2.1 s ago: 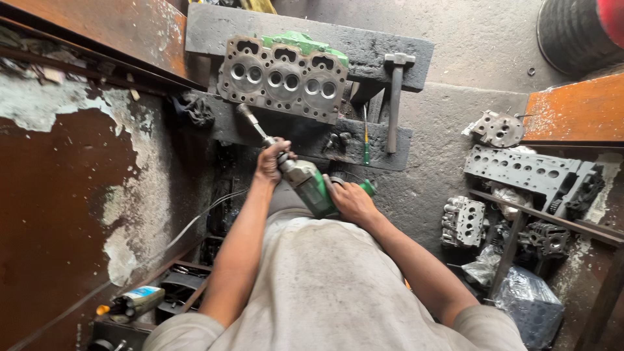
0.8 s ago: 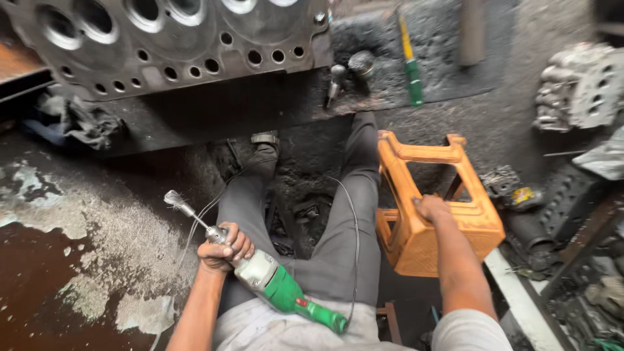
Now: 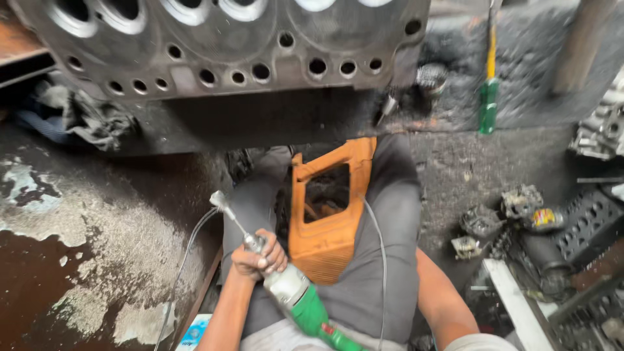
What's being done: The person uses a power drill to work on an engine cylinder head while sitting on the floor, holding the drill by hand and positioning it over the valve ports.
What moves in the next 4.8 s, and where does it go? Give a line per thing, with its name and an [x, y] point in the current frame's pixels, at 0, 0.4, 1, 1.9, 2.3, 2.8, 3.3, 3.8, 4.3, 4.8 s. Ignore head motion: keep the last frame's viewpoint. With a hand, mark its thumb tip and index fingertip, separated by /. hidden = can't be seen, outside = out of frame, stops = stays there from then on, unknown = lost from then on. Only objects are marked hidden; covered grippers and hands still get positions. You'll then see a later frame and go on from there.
green power drill with wire brush: [301, 301] [309, 305] [311, 296] [326, 308] [332, 271] [365, 132] [334, 241] [363, 268] [380, 254] [404, 252]
orange plastic stool: [329, 213] [327, 225] [343, 195] [363, 254] stops
left hand: [258, 264]/[260, 255] [268, 265]/[269, 256] [268, 247]/[269, 238] [294, 251]/[288, 248] [330, 235]/[318, 213] [369, 87]/[351, 32] [341, 214]/[332, 172] [362, 188]/[356, 182] [402, 165]/[394, 157] [421, 183]/[418, 173]
right hand: [374, 178]/[376, 187] [368, 95]/[368, 103] [390, 199]/[389, 202] [381, 332]/[365, 319] [386, 281]/[377, 274] [406, 162]/[404, 144] [387, 253]/[378, 233] [380, 293]/[396, 299] [394, 299]/[407, 301] [400, 286]/[451, 285]

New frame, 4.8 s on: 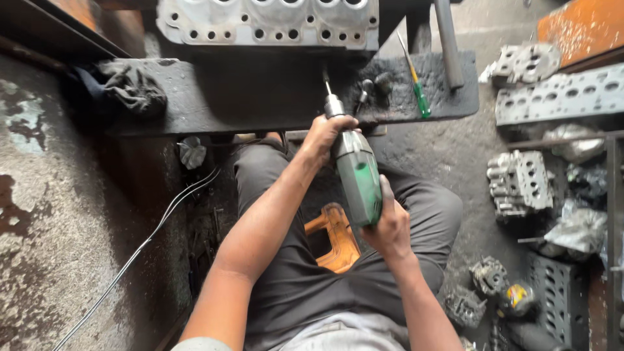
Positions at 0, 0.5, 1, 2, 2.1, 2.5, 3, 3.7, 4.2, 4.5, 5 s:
green power drill with wire brush: [358, 175] [347, 169] [344, 170] [351, 142] [346, 145] [350, 147] [415, 109] [414, 88] [353, 132] [337, 145] [329, 160]
left hand: [354, 121]/[353, 123] [344, 113]/[346, 118] [343, 110]/[342, 117] [327, 86]/[347, 93] [326, 89]/[345, 99] [332, 93]/[347, 101] [357, 87]/[372, 84] [352, 73]/[376, 74] [325, 78]/[346, 88] [326, 90]/[333, 98] [330, 108]/[331, 114]
right hand: [364, 215]/[387, 173] [352, 216]/[373, 158] [353, 213]/[371, 160] [390, 182]/[370, 120] [382, 189]/[363, 128] [390, 186]/[374, 131] [455, 148]/[435, 89] [444, 138]/[435, 103] [377, 181]/[386, 120] [350, 188]/[367, 134] [347, 200]/[352, 152]

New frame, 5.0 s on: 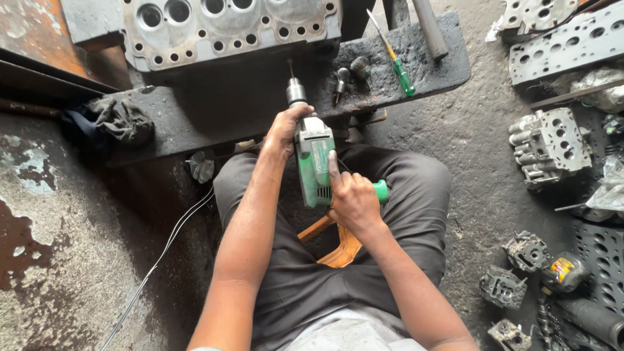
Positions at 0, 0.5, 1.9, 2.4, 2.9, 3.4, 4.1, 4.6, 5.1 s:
green power drill with wire brush: [316, 161] [314, 171] [314, 151] [307, 149] [313, 158] [325, 172] [323, 181] [320, 167] [321, 186]
left hand: [309, 107]/[313, 112] [307, 117]/[309, 119] [309, 95]/[308, 103] [307, 94]/[304, 104] [308, 103]/[306, 108] [317, 120]/[313, 121] [320, 129]/[317, 128] [317, 115]/[314, 115] [319, 130]/[316, 129]
right hand: [340, 199]/[335, 150] [338, 211]/[333, 161] [336, 184]/[325, 140] [327, 177]/[320, 139] [333, 193]/[329, 144] [347, 205]/[340, 157] [341, 212]/[344, 167] [342, 199]/[339, 154] [343, 215]/[336, 174]

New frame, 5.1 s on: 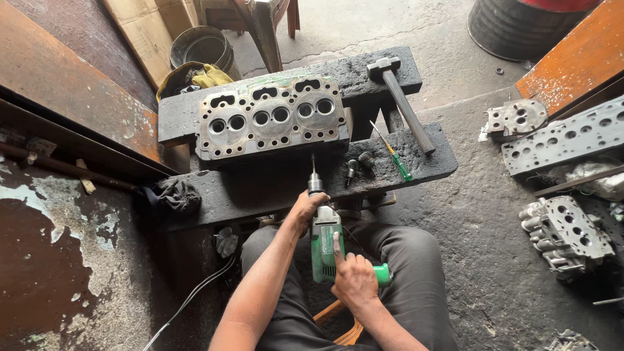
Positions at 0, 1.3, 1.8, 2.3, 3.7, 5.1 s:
green power drill with wire brush: [327, 244] [338, 244] [334, 236] [326, 220] [339, 240] [338, 219]
left hand: [327, 196]/[324, 195] [330, 198]/[320, 194] [330, 189]/[321, 191] [326, 178]/[326, 183] [331, 190]/[327, 198] [332, 176]/[332, 181]
right hand: [347, 273]/[339, 231] [347, 275]/[355, 231] [342, 269]/[352, 220] [343, 250]/[342, 209] [354, 270]/[355, 222] [356, 248]/[354, 203]

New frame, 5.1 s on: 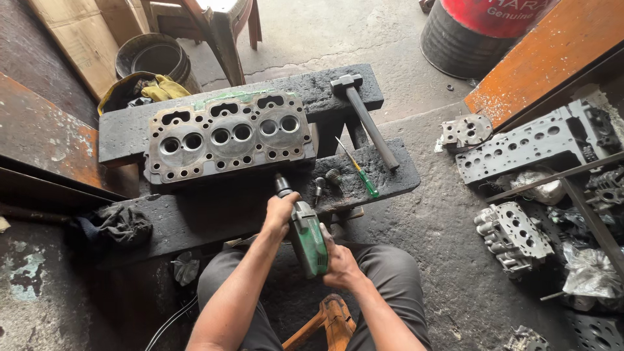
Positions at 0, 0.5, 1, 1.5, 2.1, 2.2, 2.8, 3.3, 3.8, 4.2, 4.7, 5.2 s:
green power drill with wire brush: [308, 240] [312, 248] [310, 252] [310, 269] [310, 260] [305, 254] [293, 232] [296, 237] [311, 256] [308, 237] [315, 245] [310, 248]
left hand: [299, 196]/[298, 200] [299, 205]/[298, 209] [300, 206]/[297, 210] [301, 220]/[298, 222] [298, 210]/[292, 215] [297, 204]/[295, 210] [292, 186]/[288, 186] [296, 189]/[294, 192] [302, 205]/[297, 205] [297, 192]/[293, 196] [300, 198]/[291, 202] [298, 201]/[294, 207]
right hand: [328, 269]/[323, 222] [326, 278]/[328, 229] [321, 280]/[326, 235] [321, 299]/[328, 254] [321, 293]/[324, 244] [316, 291]/[322, 240] [310, 256]/[308, 221] [315, 266]/[311, 224] [325, 288]/[328, 240] [323, 267]/[322, 223] [328, 276]/[326, 229] [331, 280]/[325, 233]

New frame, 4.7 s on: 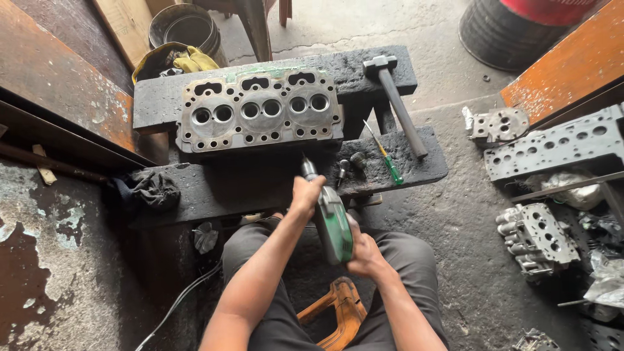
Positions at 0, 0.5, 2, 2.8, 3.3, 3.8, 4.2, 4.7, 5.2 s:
green power drill with wire brush: [333, 225] [329, 228] [310, 225] [304, 239] [303, 242] [307, 234] [313, 247] [323, 248] [319, 224]
left hand: [324, 178]/[313, 182] [321, 181]/[316, 187] [310, 178]/[301, 178] [307, 188]/[301, 182] [307, 191]/[300, 188] [308, 184]/[300, 182] [315, 197]/[307, 193] [320, 198]/[310, 190] [321, 174]/[316, 176]
right hand: [344, 256]/[347, 210] [346, 261]/[345, 214] [326, 255]/[331, 213] [323, 269]/[325, 228] [323, 277]/[325, 231] [326, 264]/[327, 222] [333, 283]/[333, 236] [335, 280]/[342, 236] [334, 260]/[339, 213]

